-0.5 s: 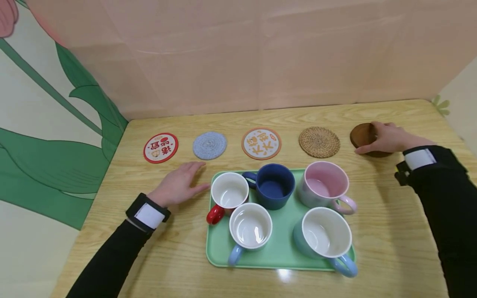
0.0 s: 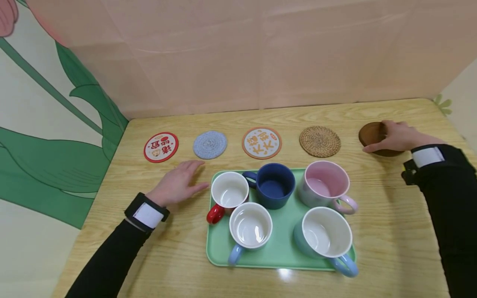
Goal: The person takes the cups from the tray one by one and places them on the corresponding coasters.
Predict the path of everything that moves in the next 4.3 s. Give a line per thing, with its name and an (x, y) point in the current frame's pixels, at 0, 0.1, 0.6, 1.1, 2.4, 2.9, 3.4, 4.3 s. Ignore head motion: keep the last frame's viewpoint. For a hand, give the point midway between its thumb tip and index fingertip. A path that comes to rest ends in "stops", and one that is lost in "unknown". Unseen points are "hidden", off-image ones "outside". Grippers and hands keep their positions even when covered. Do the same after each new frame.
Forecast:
right hand: (388, 135) (388, 135) (388, 136) (388, 135) (385, 168) (375, 185) (364, 217) (355, 230)

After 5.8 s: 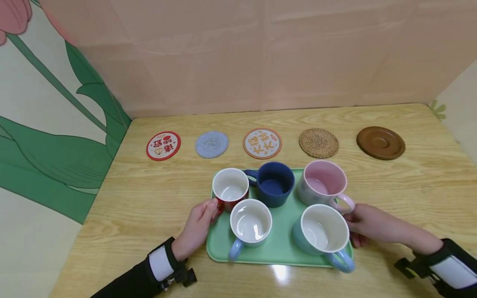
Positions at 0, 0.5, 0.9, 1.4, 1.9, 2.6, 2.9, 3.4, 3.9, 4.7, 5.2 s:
red mug with white interior: (230, 191) (230, 187) (227, 185) (217, 178) (200, 165) (184, 155) (172, 149) (156, 140) stops
left hand: (228, 209) (225, 206) (221, 204) (212, 197) (198, 183) (184, 171) (174, 163) (159, 150) (155, 143) (158, 145) (159, 147)

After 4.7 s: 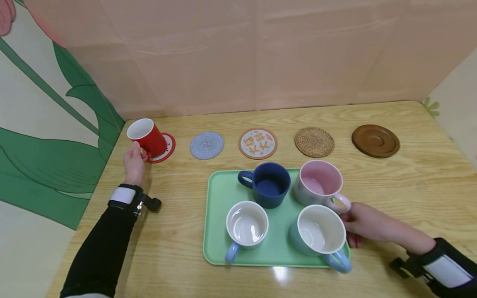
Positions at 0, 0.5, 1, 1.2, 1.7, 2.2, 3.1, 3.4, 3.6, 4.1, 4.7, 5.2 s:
dark blue mug: (271, 185) (271, 185) (271, 185) (271, 185) (271, 185) (271, 185) (271, 184) (269, 185) (269, 185) (269, 185) (272, 185) (262, 181)
left hand: (152, 147) (152, 149) (153, 148) (147, 149) (153, 152) (222, 162) (262, 176) (257, 178) (256, 179) (258, 183) (259, 188) (251, 187)

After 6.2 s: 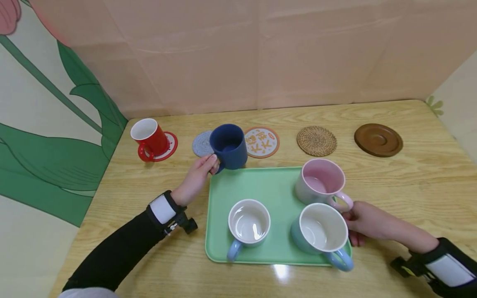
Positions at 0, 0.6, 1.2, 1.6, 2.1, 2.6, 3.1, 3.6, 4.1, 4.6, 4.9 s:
dark blue mug: (229, 147) (206, 131) stops
left hand: (228, 161) (215, 142) (212, 140) (213, 142) (213, 142) (215, 142) (212, 143) (206, 159) (223, 197) (244, 234) (249, 247)

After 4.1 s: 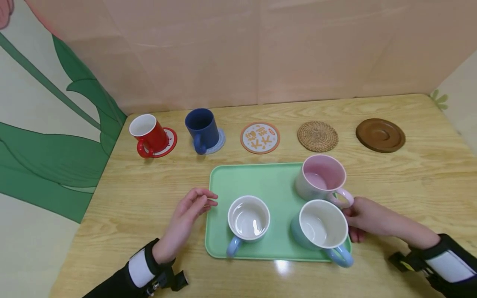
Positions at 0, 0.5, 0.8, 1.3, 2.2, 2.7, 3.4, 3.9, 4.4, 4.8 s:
small light blue mug: (248, 220) (248, 220) (249, 221) (249, 220) (248, 220) (247, 218) (249, 180) (255, 143) (262, 126) (260, 123)
left hand: (223, 194) (244, 232) (249, 245) (255, 252) (246, 251) (245, 249) (251, 210) (265, 166) (277, 142) (279, 135)

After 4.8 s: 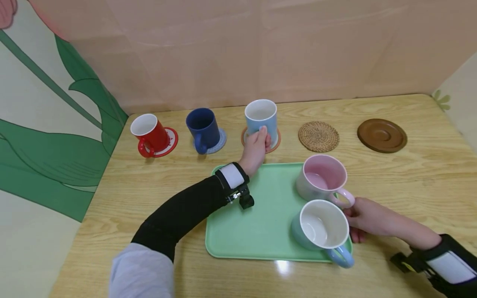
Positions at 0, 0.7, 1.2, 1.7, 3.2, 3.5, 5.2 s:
left hand: (279, 134) (279, 135) (281, 139) (283, 140) (224, 197) stops
right hand: (354, 224) (353, 224) (354, 224) (354, 224) (353, 225) (353, 225) (350, 199)

